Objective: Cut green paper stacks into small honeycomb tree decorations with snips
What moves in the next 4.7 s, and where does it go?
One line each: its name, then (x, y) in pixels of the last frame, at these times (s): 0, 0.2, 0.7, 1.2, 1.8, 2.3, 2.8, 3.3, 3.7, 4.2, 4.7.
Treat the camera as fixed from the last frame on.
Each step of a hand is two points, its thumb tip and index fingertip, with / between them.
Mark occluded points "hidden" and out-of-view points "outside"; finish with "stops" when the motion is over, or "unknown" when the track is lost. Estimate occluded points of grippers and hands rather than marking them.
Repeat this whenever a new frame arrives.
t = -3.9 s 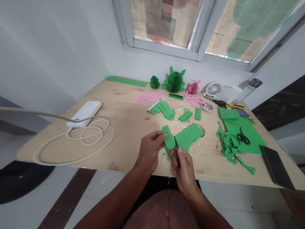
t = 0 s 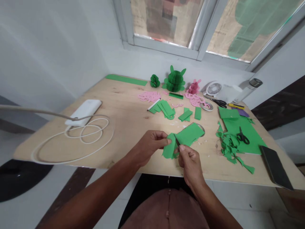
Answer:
small folded green paper piece: (170, 146) (168, 147) (164, 149) (163, 151) (161, 153) (160, 154) (160, 154) (169, 146) stops
small thread snips: (178, 144) (177, 144) (177, 147) (177, 147) (176, 147) (176, 150) (177, 147) (180, 143) (180, 143) (180, 142) (180, 140)
left hand: (173, 142)/(171, 146) (171, 143)/(169, 146) (169, 146)/(166, 148) (169, 149)/(166, 151) (168, 152)/(164, 152) (167, 153)/(163, 154) (167, 153)/(163, 154) (172, 140)/(169, 143) (173, 141)/(170, 144) (171, 142)/(169, 145) (169, 142)/(167, 144)
right hand: (181, 146)/(176, 155) (180, 147)/(175, 157) (179, 150)/(176, 159) (179, 150)/(175, 159) (180, 150)/(176, 160) (178, 151)/(176, 162) (181, 149)/(177, 159) (175, 148)/(175, 150) (173, 149)/(177, 153) (174, 149)/(177, 152) (174, 146)/(179, 151)

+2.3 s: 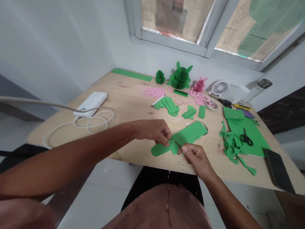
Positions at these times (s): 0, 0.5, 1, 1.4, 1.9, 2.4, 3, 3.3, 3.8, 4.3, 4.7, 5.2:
small folded green paper piece: (164, 148) (164, 148) (173, 141) (174, 141) (173, 144) (174, 142) (173, 143) (173, 143) (171, 143) (170, 134) stops
small thread snips: (179, 146) (181, 143) (184, 139) (184, 139) (184, 138) (184, 136) (181, 135) (181, 134) (180, 132) (175, 136) (174, 137) (175, 138)
left hand: (170, 147)/(167, 148) (170, 148)/(167, 148) (176, 136)/(173, 139) (177, 137)/(174, 140) (175, 138)/(173, 141) (173, 137)/(170, 140) (172, 139)/(170, 143) (173, 141)/(170, 144) (172, 138)/(170, 141) (170, 131)/(169, 132) stops
right hand: (182, 147)/(178, 157) (184, 145)/(180, 154) (178, 143)/(178, 146) (176, 145)/(180, 149) (177, 144)/(180, 148) (177, 141)/(182, 147) (174, 140)/(179, 144) (174, 139)/(179, 143) (175, 136)/(177, 141) (178, 137)/(176, 149) stops

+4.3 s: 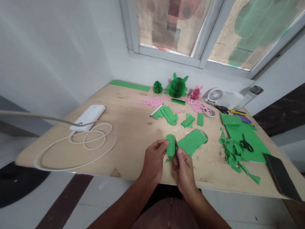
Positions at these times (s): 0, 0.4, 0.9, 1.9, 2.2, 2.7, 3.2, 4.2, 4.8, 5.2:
small folded green paper piece: (171, 146) (169, 145) (170, 147) (171, 146) (171, 146) (171, 147) (172, 149) (169, 153) (165, 154) (163, 155)
small thread snips: (176, 147) (175, 148) (176, 150) (176, 149) (176, 149) (177, 150) (178, 150) (178, 151) (178, 152) (177, 153)
left hand: (171, 143)/(170, 144) (171, 141)/(169, 144) (171, 142)/(170, 144) (171, 143)/(169, 144) (172, 143)/(170, 143) (172, 144)/(170, 145) (173, 146)/(171, 147) (171, 148)/(170, 151) (169, 149)/(167, 153) (168, 150)/(165, 153)
right hand: (179, 148)/(177, 161) (177, 149)/(177, 163) (178, 151)/(177, 163) (179, 150)/(178, 163) (179, 150)/(178, 164) (180, 150)/(179, 165) (181, 151)/(180, 164) (181, 153)/(174, 161) (181, 156)/(175, 165) (180, 157)/(175, 167)

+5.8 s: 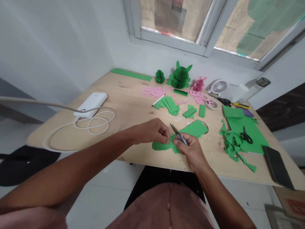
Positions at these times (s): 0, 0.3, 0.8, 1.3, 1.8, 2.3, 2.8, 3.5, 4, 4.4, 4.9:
small folded green paper piece: (165, 145) (172, 139) (168, 133) (166, 129) (166, 128) (169, 127) (169, 127) (169, 127) (169, 133) (174, 140) (173, 140)
left hand: (171, 144)/(168, 145) (171, 139)/(171, 135) (175, 137)/(172, 137) (171, 133)/(169, 133) (173, 132)/(170, 134) (175, 132)/(172, 133) (175, 132)/(173, 134) (175, 132)/(174, 132) (173, 138)/(173, 138) (177, 147)/(175, 147) (175, 139)/(172, 142)
right hand: (173, 141)/(175, 145) (176, 136)/(179, 141) (175, 134)/(177, 140) (182, 138)/(175, 145) (181, 140)/(172, 146) (181, 139)/(174, 146) (182, 139)/(176, 149) (181, 141)/(174, 148) (186, 138)/(177, 144) (176, 137)/(179, 142) (175, 136)/(178, 141)

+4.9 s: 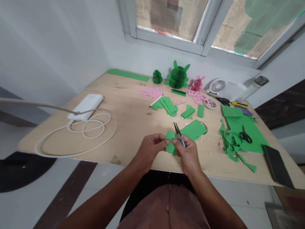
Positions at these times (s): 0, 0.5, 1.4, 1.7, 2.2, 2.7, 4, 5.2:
small folded green paper piece: (171, 142) (167, 136) (169, 136) (169, 137) (170, 139) (170, 141) (169, 148) (164, 138)
small thread snips: (179, 135) (175, 142) (175, 141) (175, 142) (176, 142) (176, 143) (182, 136) (182, 136)
left hand: (173, 141)/(170, 145) (169, 136)/(166, 139) (172, 137)/(168, 140) (171, 138)/(167, 141) (172, 140)/(168, 143) (171, 141)/(169, 144) (169, 149)/(167, 152) (170, 140)/(167, 140)
right hand: (173, 138)/(176, 144) (178, 144)/(173, 153) (178, 144)/(177, 157) (178, 144)/(177, 157) (179, 144)/(179, 158) (178, 145)/(177, 157) (180, 142)/(177, 144) (175, 138)/(176, 144)

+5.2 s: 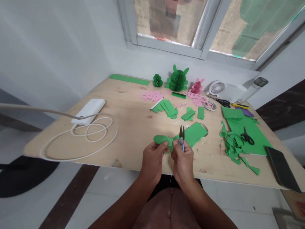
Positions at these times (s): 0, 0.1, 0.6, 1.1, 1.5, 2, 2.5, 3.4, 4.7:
small folded green paper piece: (164, 141) (163, 140) (162, 138) (164, 138) (165, 139) (165, 138) (166, 139) (168, 141) (172, 143)
small thread snips: (182, 138) (179, 137) (175, 146) (176, 146) (175, 144) (175, 144) (176, 147) (176, 148) (185, 145)
left hand: (170, 143)/(167, 143) (169, 143)/(167, 142) (168, 141)/(165, 140) (170, 140)/(168, 141) (171, 140)/(168, 140) (172, 140)/(169, 140) (172, 141)/(170, 142) (173, 145)/(172, 144) (177, 145)/(175, 146)
right hand: (175, 140)/(176, 146) (175, 141)/(175, 146) (178, 146)/(171, 154) (179, 146)/(172, 154) (179, 146)/(172, 152) (179, 146)/(173, 154) (179, 148)/(174, 157) (178, 148)/(172, 156) (177, 149)/(179, 155)

